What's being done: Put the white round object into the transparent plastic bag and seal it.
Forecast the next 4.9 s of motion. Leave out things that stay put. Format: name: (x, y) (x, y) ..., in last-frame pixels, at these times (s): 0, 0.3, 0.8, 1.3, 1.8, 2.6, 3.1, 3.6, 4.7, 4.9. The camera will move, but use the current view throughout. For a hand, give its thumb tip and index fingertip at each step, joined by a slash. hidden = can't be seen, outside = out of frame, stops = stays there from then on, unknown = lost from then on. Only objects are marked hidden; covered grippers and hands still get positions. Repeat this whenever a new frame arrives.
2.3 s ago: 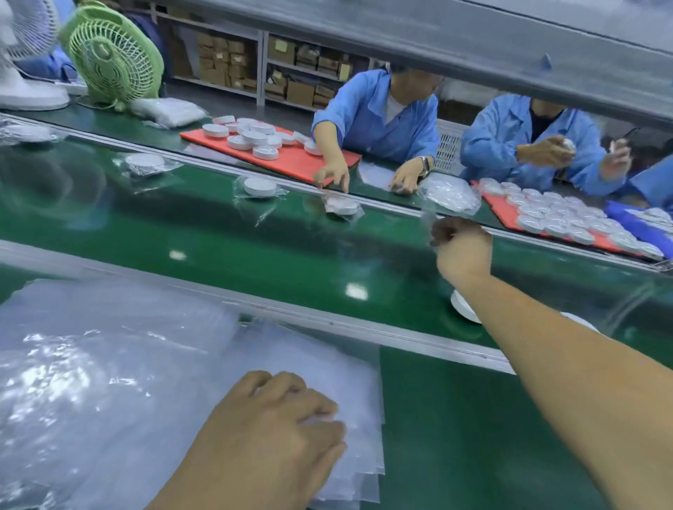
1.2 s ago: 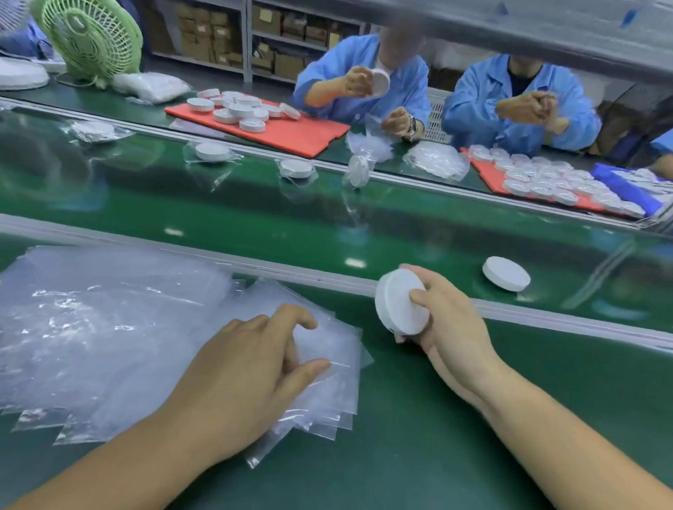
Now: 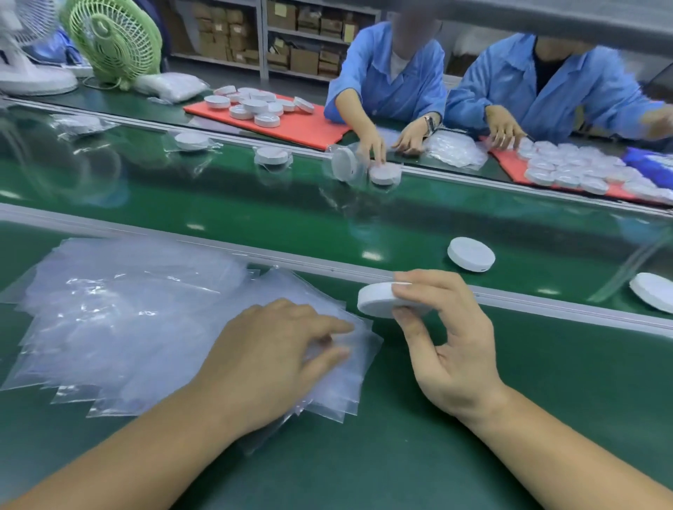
white round disc: (391, 299) (399, 299) (356, 334) (359, 325) (316, 343) (355, 191) (298, 193) stops
white round disc: (471, 253) (471, 253) (471, 253) (471, 253) (471, 253) (471, 253) (361, 256) (408, 322) (380, 332) (366, 343)
transparent plastic bag: hidden (322, 362) (304, 366) (312, 355) (292, 355) (350, 190) (300, 191) stops
left hand: (351, 341)/(353, 327) (333, 343)/(333, 349) (320, 327)/(322, 330) (312, 344)/(312, 351) (344, 385)/(348, 319) (309, 372)/(319, 369) (320, 355)/(330, 343) (316, 375)/(322, 358) (315, 364)/(315, 368) (313, 340)/(314, 347)
right hand: (407, 305)/(401, 285) (413, 301)/(410, 279) (390, 329)/(360, 328) (391, 323)/(376, 319) (360, 340)/(361, 328) (369, 200)/(375, 211) (387, 246)/(367, 243) (428, 306)/(404, 292) (408, 317)/(403, 283) (397, 328)/(388, 295)

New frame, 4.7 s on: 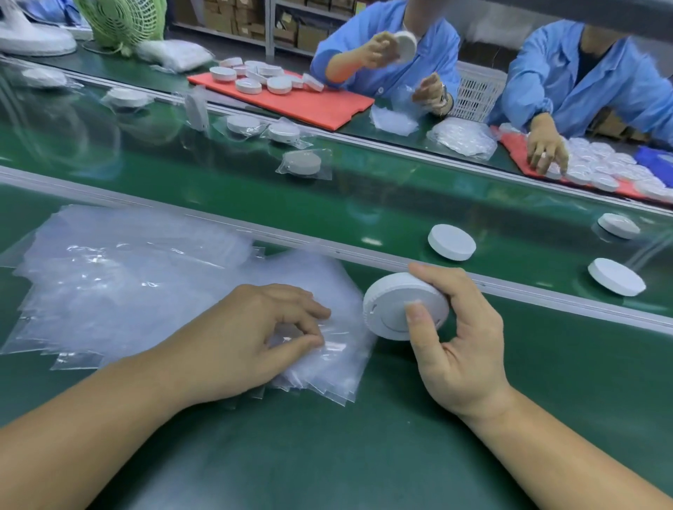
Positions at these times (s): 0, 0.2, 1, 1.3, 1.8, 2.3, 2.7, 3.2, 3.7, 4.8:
white round disc: (405, 306) (397, 313) (326, 278) (306, 250) (300, 274) (373, 151) (254, 107) stops
white round disc: (451, 242) (451, 242) (451, 242) (451, 242) (451, 242) (451, 242) (351, 205) (403, 295) (371, 301) (383, 162)
transparent plastic bag: (324, 345) (318, 339) (324, 298) (318, 297) (304, 312) (370, 148) (253, 108) stops
transparent plastic bag: hidden hidden hidden hidden hidden hidden hidden (334, 330) (325, 326) (382, 162)
left hand: (321, 342)/(321, 347) (321, 318)/(321, 325) (360, 324)/(358, 266) (338, 285)/(333, 258) (378, 334)/(354, 292) (331, 359)/(334, 359) (338, 340)/(353, 336) (339, 323)/(346, 321) (326, 298)/(327, 308) (336, 352)/(344, 350)
right hand: (419, 299)/(416, 264) (408, 309)/(401, 275) (374, 304)/(374, 289) (351, 332)/(354, 262) (362, 304)/(371, 328) (364, 172)/(370, 188) (375, 187)/(364, 202) (411, 298)/(417, 268) (399, 311)/(379, 318) (378, 172)/(380, 185)

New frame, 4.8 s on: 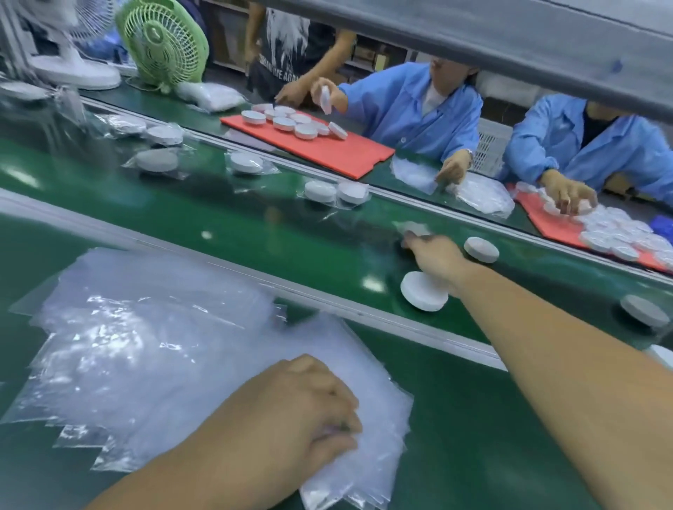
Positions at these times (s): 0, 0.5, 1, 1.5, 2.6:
white round disc: (424, 291) (468, 334) (433, 428) (378, 415) (419, 265)
transparent plastic bag: hidden (337, 455) (338, 454) (337, 446) (420, 267)
left hand: (364, 450)/(370, 443) (357, 423)/(352, 427) (348, 430)/(349, 435) (351, 389)/(357, 404) (392, 393)/(390, 340)
right hand: (404, 232)/(404, 243) (476, 302)/(438, 295) (450, 419)/(421, 386) (421, 429)/(401, 433) (452, 243)/(440, 268)

